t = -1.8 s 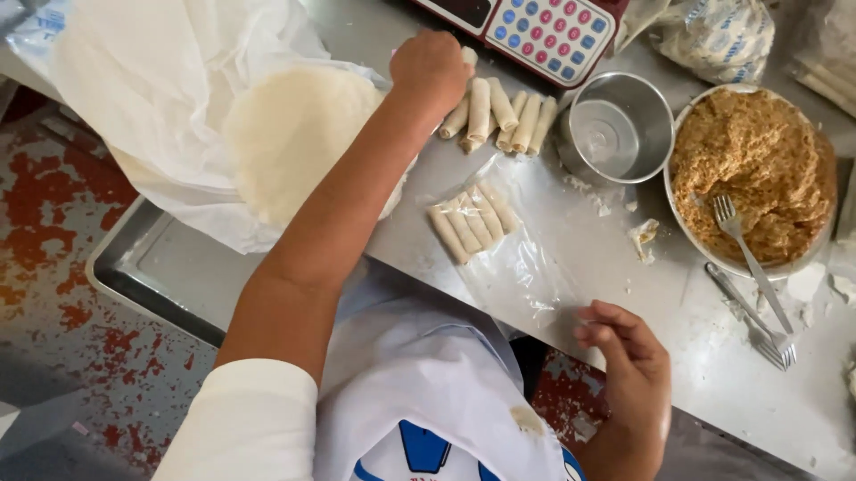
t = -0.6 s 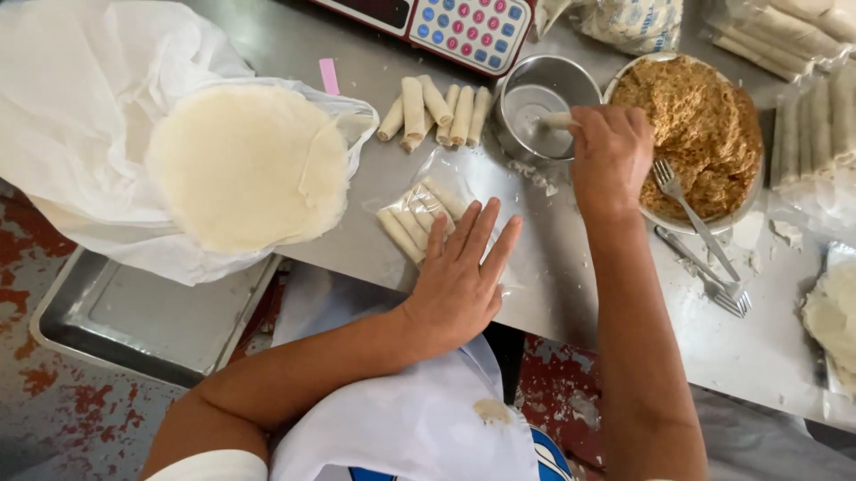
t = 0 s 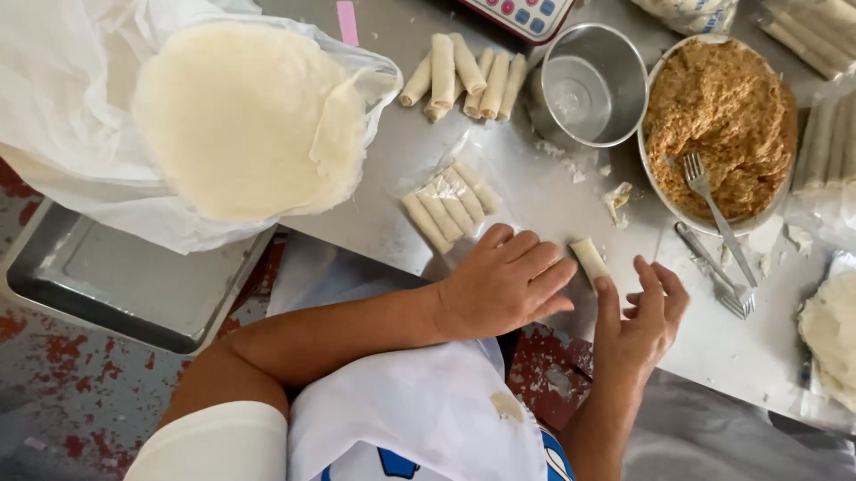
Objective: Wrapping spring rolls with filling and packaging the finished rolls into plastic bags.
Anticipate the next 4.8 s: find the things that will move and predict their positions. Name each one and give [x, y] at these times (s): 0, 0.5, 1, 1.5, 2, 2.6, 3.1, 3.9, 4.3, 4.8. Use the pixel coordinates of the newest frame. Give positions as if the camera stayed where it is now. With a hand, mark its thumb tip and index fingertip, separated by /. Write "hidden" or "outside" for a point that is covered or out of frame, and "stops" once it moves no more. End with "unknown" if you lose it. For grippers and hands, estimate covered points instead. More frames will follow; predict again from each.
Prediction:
clear plastic bag of spring rolls: [461, 216] [480, 227] [470, 222] [461, 218] [461, 220] [476, 219] [492, 220] [497, 214] [468, 208] [457, 202]
spring roll: [588, 261] [594, 268] [594, 268] [594, 268] [594, 268] [594, 268] [596, 263] [608, 107] [545, 309] [493, 202]
left hand: [567, 281]/[554, 262] [451, 189]/[465, 165] [520, 269]/[513, 264] [522, 251]/[530, 268] [529, 277]/[539, 264] [481, 209]/[474, 164] [480, 216]/[470, 156] [523, 246]/[526, 265] [535, 248]/[539, 259] [560, 268]/[547, 271]
right hand: [604, 283]/[622, 269] [534, 306]/[539, 281] [557, 308]/[556, 296] [534, 297]/[519, 288] [499, 264]/[505, 235] [474, 262]/[485, 213] [578, 293]/[598, 269] [628, 118]/[636, 109] [551, 322]/[562, 308] [516, 277]/[524, 255]

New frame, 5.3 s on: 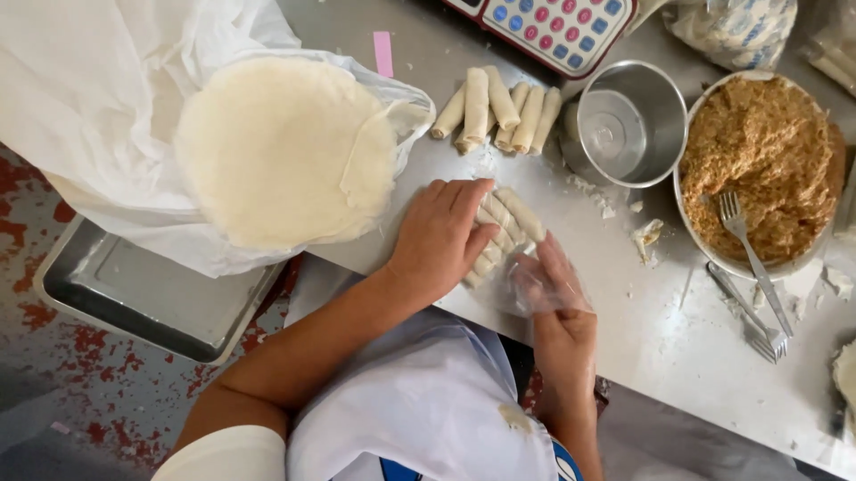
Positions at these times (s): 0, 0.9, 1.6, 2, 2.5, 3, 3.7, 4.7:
clear plastic bag of spring rolls: [506, 243] [502, 271] [550, 325] stops
bunch of spring rolls: [495, 111] [495, 111] [495, 111] [498, 110] [439, 143] [444, 161] [398, 242] [412, 208]
left hand: [494, 224]/[488, 180] [589, 298]/[572, 298] [503, 184]/[515, 158] [472, 121]/[474, 122] [430, 139]/[437, 105] [433, 177]/[431, 136] [435, 246]/[430, 214] [460, 212]/[454, 171]
right hand: [533, 284]/[547, 248] [526, 308]/[522, 288] [580, 386]/[559, 357] [553, 158]/[552, 143] [515, 115]/[521, 81] [438, 199]/[466, 155] [453, 127]/[445, 110] [448, 224]/[442, 182]

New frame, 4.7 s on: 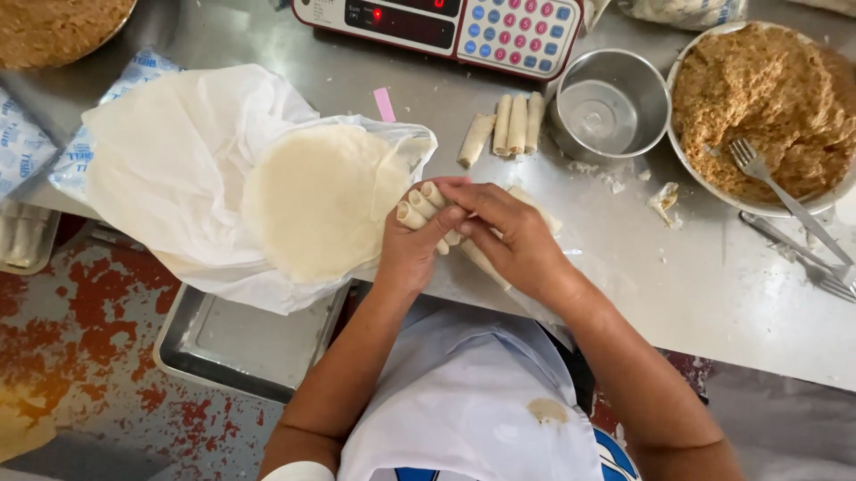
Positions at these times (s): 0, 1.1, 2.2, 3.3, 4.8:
bunch of spring rolls: [427, 211] [434, 206] [439, 206] [450, 206] [726, 301]
left hand: [467, 205]/[455, 174] [469, 208]/[458, 176] [490, 216]/[471, 170] [482, 211]/[465, 166] [643, 296]/[631, 232]
right hand: [459, 218]/[445, 183] [487, 204]/[473, 182] [484, 221]/[475, 187] [489, 195]/[495, 159] [694, 312]/[764, 263]

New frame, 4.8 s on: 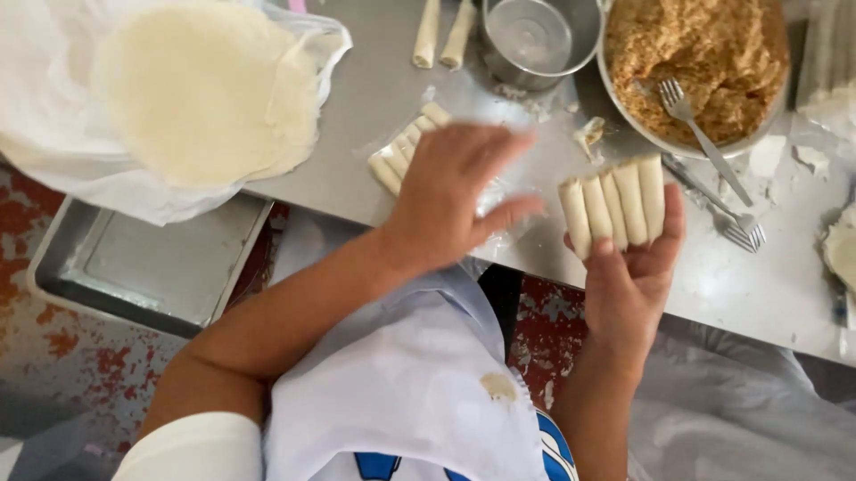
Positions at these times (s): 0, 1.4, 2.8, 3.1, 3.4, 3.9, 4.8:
clear plastic bag of spring rolls: [421, 158] [457, 157] [449, 150] [446, 146] [447, 157] [447, 157] [434, 149]
bunch of spring rolls: [614, 206] [522, 235] [475, 174] [451, 167] stops
spring roll: [427, 33] [427, 33] [427, 33] [427, 33] [426, 17] [487, 89] [531, 238]
left hand: [538, 204]/[532, 131] [503, 212]/[500, 190] [470, 203]/[480, 150] [475, 206]/[482, 164] [445, 51]/[422, 1] [484, 119]/[487, 68] [500, 203]/[496, 225]
right hand: [595, 236]/[667, 186] [523, 278]/[554, 228] [470, 239]/[478, 174] [493, 248]/[486, 178] [555, 230]/[544, 215] [505, 126]/[514, 97] [542, 267]/[555, 267]

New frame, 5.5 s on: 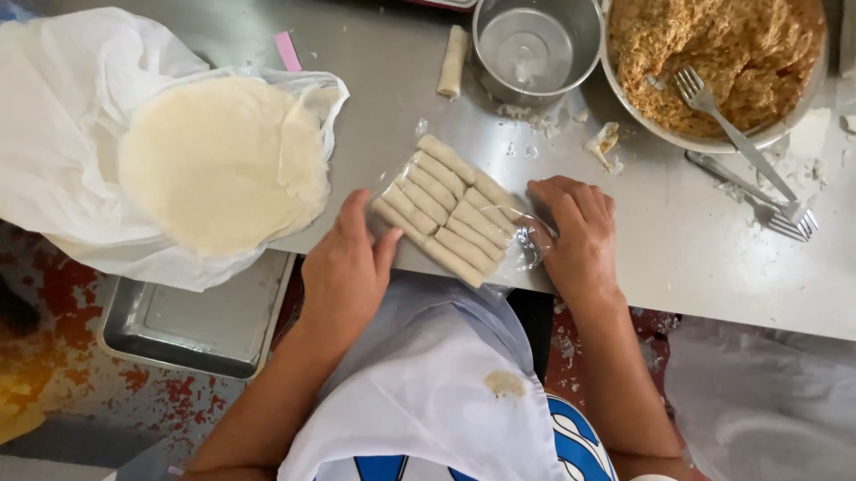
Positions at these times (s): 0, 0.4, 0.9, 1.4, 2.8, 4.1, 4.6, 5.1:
clear plastic bag of spring rolls: [451, 211] [462, 196] [459, 187] [459, 186] [448, 184] [468, 232] [427, 22] outside
pink paper label: [288, 51] [288, 51] [288, 51] [288, 51] [288, 51] [286, 44] [296, 60] [311, 82]
left hand: [404, 229]/[366, 187] [471, 294]/[440, 223] [455, 277]/[471, 247] [460, 252]/[466, 250] [440, 265]/[466, 249] [290, 52]/[272, 50] [309, 74]/[298, 68] [307, 83]/[300, 104]
right hand: [520, 211]/[535, 189] [493, 259]/[529, 213] [470, 248]/[509, 193] [478, 247]/[514, 196] [452, 253]/[466, 262] [546, 173]/[538, 194] unknown

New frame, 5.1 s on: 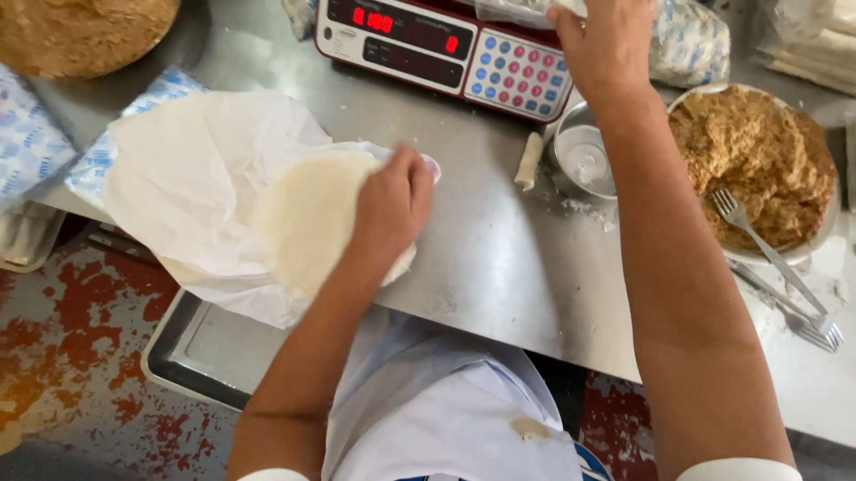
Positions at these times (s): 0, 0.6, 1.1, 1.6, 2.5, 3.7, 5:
clear plastic bag of spring rolls: [524, 11] outside outside [520, 243] [516, 264] [533, 281] [305, 384]
pink paper label: [431, 168] [388, 322] [376, 309] [447, 320] [593, 343] [569, 300] [317, 399]
left hand: [428, 169]/[416, 183] [384, 317]/[391, 304] [371, 315]/[378, 298] [423, 265]/[423, 256] [563, 321]/[563, 304] [567, 393]/[566, 315] [256, 403]/[279, 431]
right hand: [548, 10]/outside [566, 20]/[555, 9] outside/[595, 12] [589, 211]/[576, 224] [597, 369]/[581, 333] [609, 374]/[603, 343] [557, 312]/[586, 264]

